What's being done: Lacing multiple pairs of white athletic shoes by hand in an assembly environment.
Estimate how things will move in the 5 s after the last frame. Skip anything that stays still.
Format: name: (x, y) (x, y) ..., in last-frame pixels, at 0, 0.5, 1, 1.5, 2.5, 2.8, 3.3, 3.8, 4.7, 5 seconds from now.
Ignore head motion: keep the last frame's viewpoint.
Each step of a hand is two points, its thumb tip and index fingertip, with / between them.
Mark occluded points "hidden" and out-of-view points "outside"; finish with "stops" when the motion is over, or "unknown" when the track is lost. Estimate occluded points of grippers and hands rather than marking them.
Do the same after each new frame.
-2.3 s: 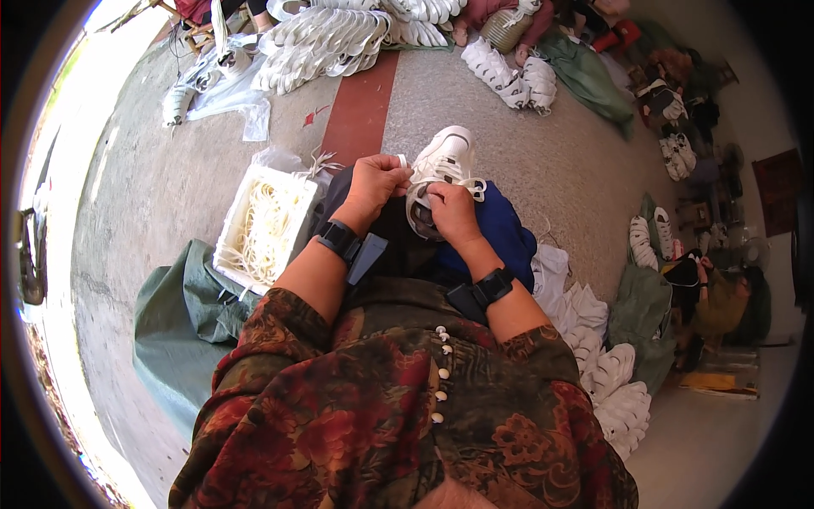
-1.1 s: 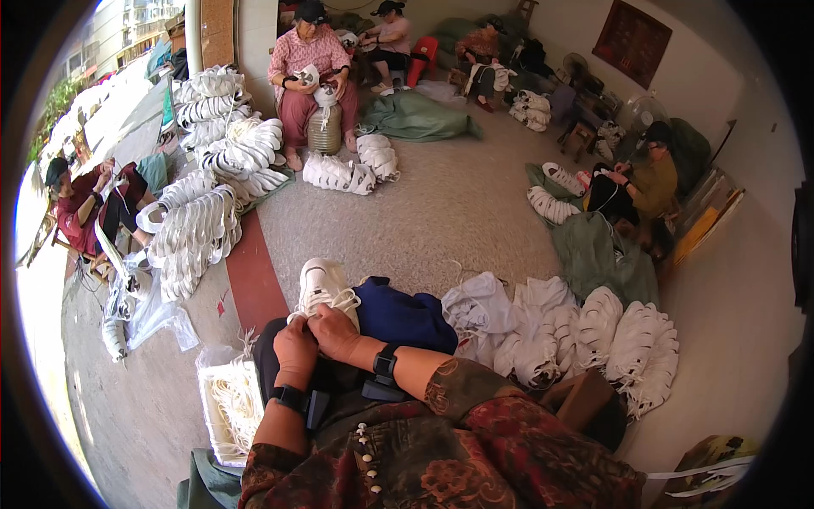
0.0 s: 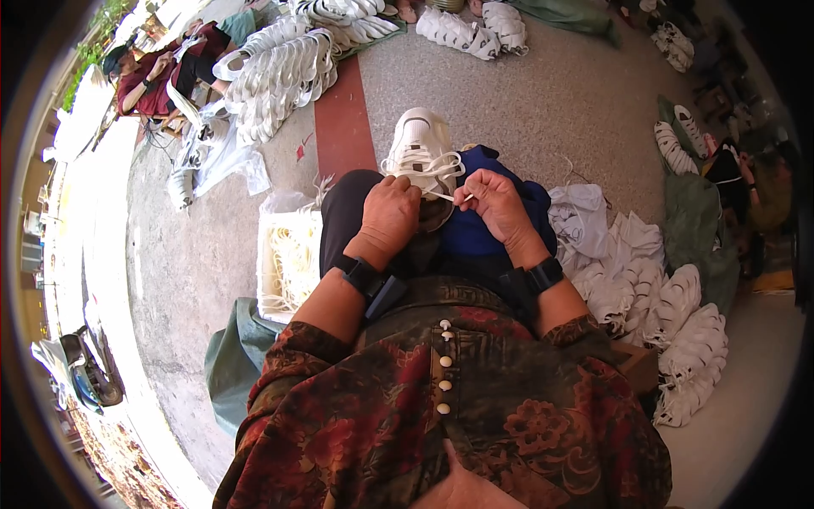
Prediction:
long flat white shoelace: hidden hidden hidden hidden hidden (580, 196) (580, 196) (551, 213) (544, 220) (546, 223)
left hand: (419, 205)/(412, 199) (387, 195)/(377, 196) (420, 218)/(423, 199) (383, 183)/(381, 178) (378, 172)/(389, 174) (394, 183)/(393, 176) (424, 161)/(422, 162) (403, 171)/(403, 174) stops
right hand: (470, 180)/(467, 190) (426, 230)/(426, 217) (487, 171)/(492, 156) (429, 222)/(423, 209) (411, 225)/(413, 207) (401, 212)/(409, 195) (515, 164)/(510, 163) (546, 256)/(547, 252) (535, 256)/(537, 251) (534, 255)/(535, 254)

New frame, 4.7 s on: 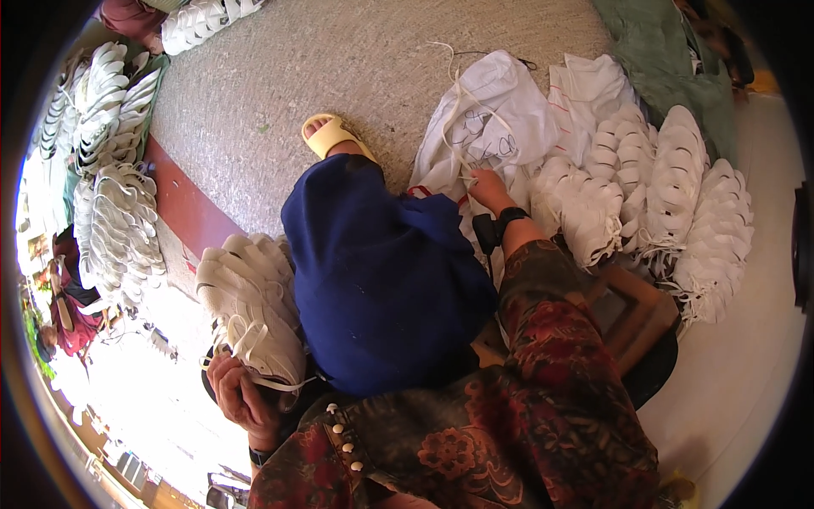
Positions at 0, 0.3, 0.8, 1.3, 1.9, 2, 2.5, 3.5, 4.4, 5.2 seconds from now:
stack of white laced shoe uppers: (251, 312) (252, 307) (247, 320) (243, 344) (243, 344) (243, 344) (243, 344) (243, 344) (243, 344) (251, 318)
long flat white shoelace: (458, 134) (464, 131) (408, 99) (230, 480) (238, 479) outside (258, 435) (275, 399) (201, 413) (248, 353)
left hand: (242, 376)/(245, 374) (241, 380)/(246, 376) (248, 366)/(230, 355) (176, 428)/(187, 425) outside/(218, 507) outside (259, 401)/(266, 393) (271, 425)/(271, 425) (172, 421)/(177, 417) (248, 311)/(256, 309)
right hand: (471, 188)/(471, 178) (470, 182)/(471, 177) (397, 88)/(388, 90) outside (260, 429)/(247, 423) (255, 441)/(251, 435) outside (258, 464)/(284, 466) (286, 396)/(292, 388) (310, 369)/(278, 326)

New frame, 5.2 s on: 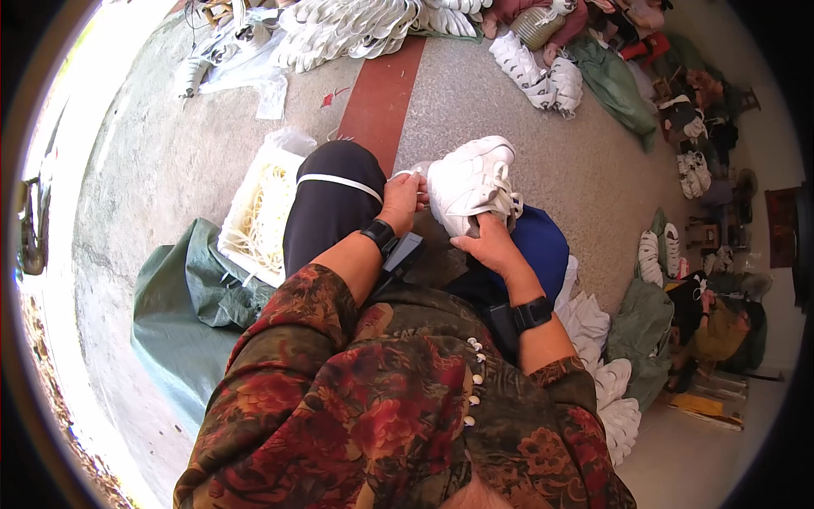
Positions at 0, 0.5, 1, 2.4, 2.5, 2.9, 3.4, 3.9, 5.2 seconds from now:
stack of white laced shoe uppers: (471, 186) (478, 212) (477, 207) (488, 183) (491, 185) (481, 188) (469, 182) (466, 178) (481, 177)
long flat white shoelace: (343, 182) (357, 187) (356, 192) hidden hidden hidden hidden hidden (406, 199)
stack of white laced shoe uppers: hidden hidden hidden (572, 370) (572, 370) (572, 370) (550, 360) (549, 359) (610, 246)
left hand: (418, 176)/(424, 183) (473, 221)/(491, 222) (471, 230)/(489, 223) (466, 195)/(464, 196) (465, 194)/(462, 196) (474, 190)/(465, 194) (463, 185)/(453, 186) (461, 183)/(451, 183) (496, 225)/(489, 221)
right hand: (455, 243)/(467, 208) (486, 284)/(487, 228) (478, 275)/(477, 228) (481, 188)/(478, 193) (478, 191)/(477, 194) (562, 304)/(560, 311) (517, 378)/(531, 376) (517, 377)/(530, 374) (590, 308)/(599, 262)

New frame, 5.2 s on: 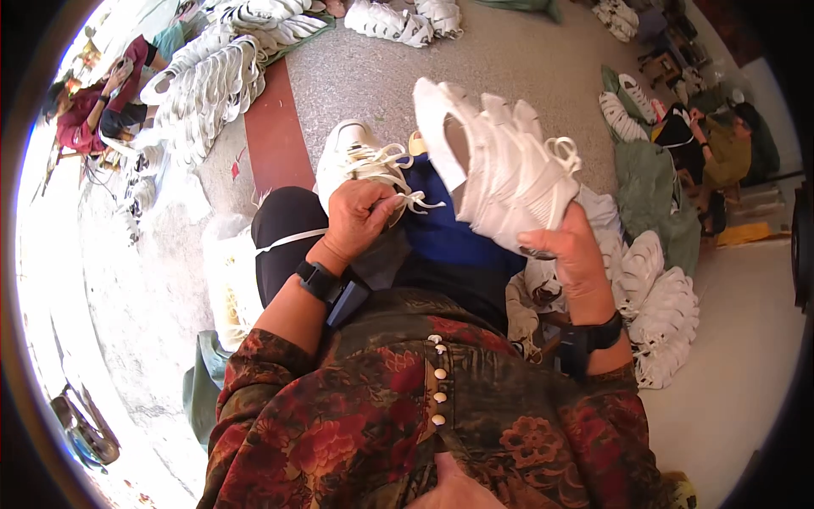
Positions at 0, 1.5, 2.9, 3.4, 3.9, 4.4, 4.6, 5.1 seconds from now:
stack of white laced shoe uppers: (359, 165) (344, 168) (339, 175) (342, 163) (369, 157) (391, 152) (405, 148) (388, 150)
long flat white shoelace: (295, 237) (280, 241) (267, 251) (265, 240) (285, 231) (285, 231) (285, 231) (345, 214)
stack of white laced shoe uppers: (499, 165) (391, 184) (365, 191) (348, 173) (395, 133) (432, 143) (455, 141) (449, 144)
left hand: (398, 201)/(390, 201) (409, 199)/(414, 196) (387, 196)/(387, 180) (347, 180)/(347, 171) (435, 223)/(433, 182) (412, 210)/(411, 186) (395, 194)/(394, 179) (436, 174)/(443, 188)
right hand: (533, 237)/(528, 174) (450, 251)/(421, 199) (417, 261)/(408, 208) (390, 263)/(380, 208) (376, 238)/(362, 221) (378, 241)/(384, 234) (384, 234)/(400, 243) (382, 216)/(383, 217)

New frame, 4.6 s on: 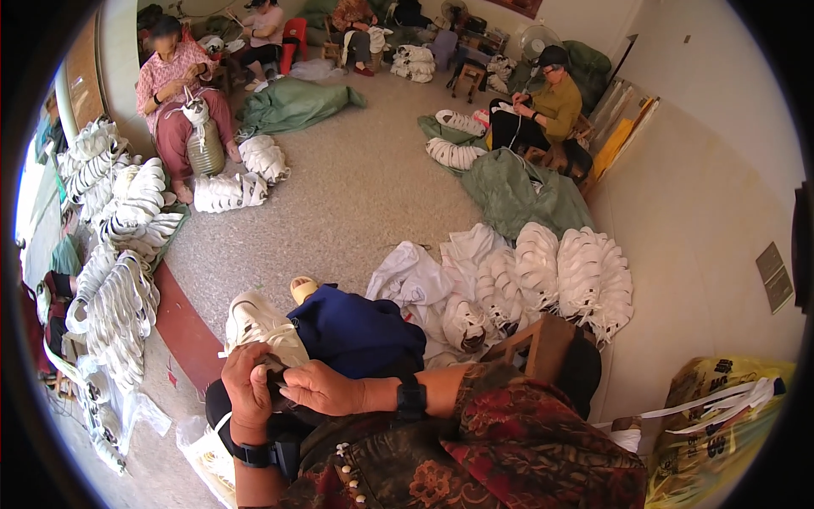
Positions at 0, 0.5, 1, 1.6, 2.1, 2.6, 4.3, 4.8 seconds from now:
stack of white laced shoe uppers: (261, 328) (251, 336) (246, 349) (244, 346) (236, 351) (248, 358) (285, 336) (277, 337)
long flat white shoelace: (223, 421) (249, 393) (279, 362) (276, 328) (276, 332) (281, 352) (345, 332) (341, 339)
stack of white laced shoe uppers: (265, 324) (251, 332) (244, 344) (243, 341) (235, 345) (248, 358) (281, 336) (271, 341)
left hand: (266, 367)/(268, 352) (283, 339)/(301, 340) (256, 318)/(290, 314) (282, 330)/(295, 319) (255, 356)/(276, 300) (255, 326)/(279, 296) (252, 329)/(255, 346) (236, 325)/(233, 344)
right hand: (286, 392)/(301, 392) (278, 381)/(280, 380) (269, 345)/(292, 333) (253, 306)/(275, 296) (256, 273)/(268, 290) (311, 396)/(323, 390) (458, 291)/(463, 293) (469, 358)/(468, 354)

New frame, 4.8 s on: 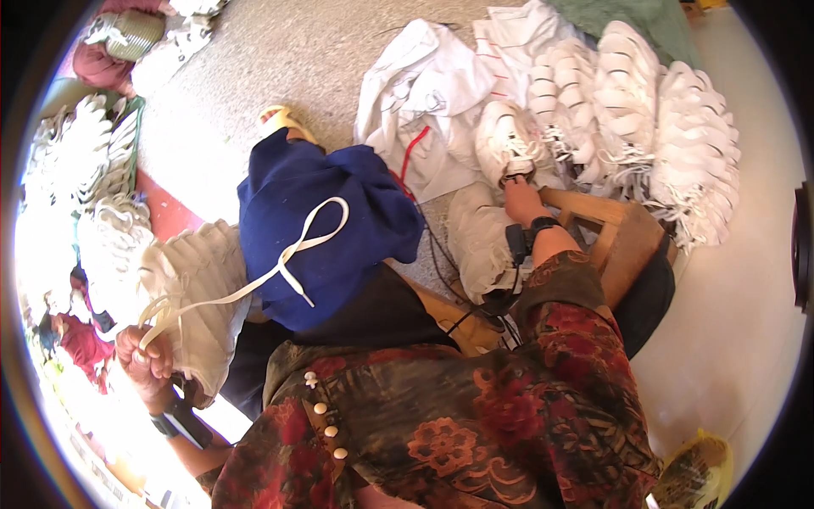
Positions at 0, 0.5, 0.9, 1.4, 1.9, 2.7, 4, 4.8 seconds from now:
stack of white laced shoe uppers: (195, 299) (196, 295) (202, 292) (192, 309) (177, 346) (170, 328) (176, 330) (164, 339)
stack of white laced shoe uppers: (188, 312) (190, 308) (197, 305) (188, 316) (177, 346) (170, 328) (176, 330) (164, 339)
small stack of white laced shoe uppers: (506, 143) (509, 144) (512, 143) (541, 130) (229, 215) (163, 431) (165, 426) (177, 443)
left hand: (137, 346)/(152, 351) (137, 343)/(149, 343) (158, 341)/(170, 337) (181, 335)/(190, 317) (170, 323)/(173, 297) (228, 341)/(207, 314) (218, 343)/(188, 307) (164, 324)/(149, 305)
right hand: (513, 199)/(513, 191) (508, 195)/(507, 186) (512, 185)/(511, 181) (555, 118)/(553, 122) (390, 170)/(380, 90) (234, 425)/(174, 320) (218, 418)/(173, 316) (278, 434)/(247, 424)

